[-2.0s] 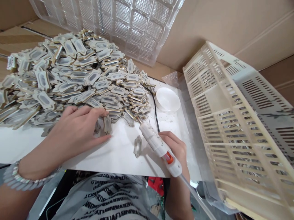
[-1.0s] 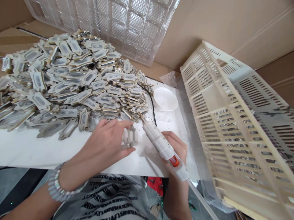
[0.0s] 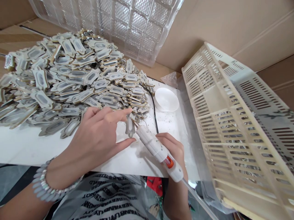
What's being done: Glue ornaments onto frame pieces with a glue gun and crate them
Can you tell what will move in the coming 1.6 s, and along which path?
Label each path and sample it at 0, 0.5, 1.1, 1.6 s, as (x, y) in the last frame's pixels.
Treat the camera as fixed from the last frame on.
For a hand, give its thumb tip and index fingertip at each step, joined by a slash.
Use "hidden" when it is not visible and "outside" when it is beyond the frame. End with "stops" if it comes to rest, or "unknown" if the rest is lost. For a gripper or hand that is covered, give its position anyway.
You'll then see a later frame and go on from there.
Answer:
small ornate frame piece: (130, 126) (131, 127) (124, 119) (125, 120)
left hand: (130, 131)/(128, 121) (131, 132)/(132, 115) (126, 124)/(124, 112) (126, 125)/(119, 126)
right hand: (156, 146)/(152, 148) (156, 146)/(153, 147) (150, 147)/(149, 152) (151, 147)/(149, 153)

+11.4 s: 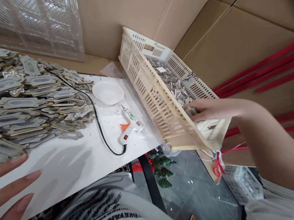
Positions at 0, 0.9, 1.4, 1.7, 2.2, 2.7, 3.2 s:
small ornate frame piece: (192, 111) (71, 174) (64, 172) (78, 161) (75, 162) (72, 163) (73, 165)
right hand: (184, 121)/(179, 120) (66, 178)/(60, 169) (57, 177)/(64, 168) (68, 168)/(81, 160) (84, 153)/(83, 149) (97, 161)/(82, 145) (82, 166)/(72, 145)

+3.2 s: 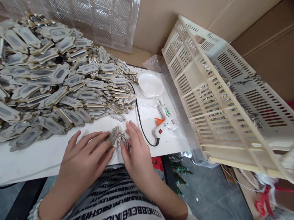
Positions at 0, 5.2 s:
left hand: (109, 147)/(110, 146) (126, 151)/(128, 132)
right hand: (126, 141)/(124, 122) (168, 165)/(163, 153)

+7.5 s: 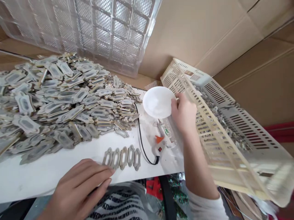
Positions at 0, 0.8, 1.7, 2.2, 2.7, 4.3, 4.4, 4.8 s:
white plastic dish: (159, 102) (116, 140) (82, 150) (83, 145) (93, 138) (153, 109) stops
left hand: (104, 178)/(112, 176) (127, 162)/(130, 143) (96, 170)/(102, 158) (95, 170)/(96, 158) (93, 169)/(99, 159) (96, 163)/(99, 157) (98, 163)/(101, 156) (102, 159)/(105, 155)
right hand: (172, 102)/(171, 99) (141, 133)/(135, 131) (106, 146)/(100, 139) (96, 147)/(94, 139) (108, 140)/(101, 136) (165, 108)/(171, 99) unknown

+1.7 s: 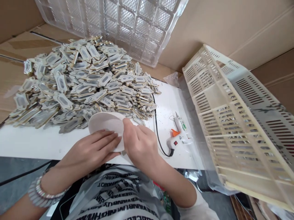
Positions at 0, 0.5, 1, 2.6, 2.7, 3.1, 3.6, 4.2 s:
white plastic dish: (107, 127) (109, 122) (118, 117) (172, 100) stops
left hand: (116, 148)/(121, 140) (114, 148)/(116, 139) (113, 147)/(118, 140) (115, 142)/(118, 138) (117, 143)/(119, 137) (120, 140)/(122, 137) (120, 139)/(122, 141) (94, 143)/(99, 142)
right hand: (128, 127)/(122, 121) (121, 125)/(118, 119) (133, 121)/(125, 117) (186, 100)/(193, 91) unknown

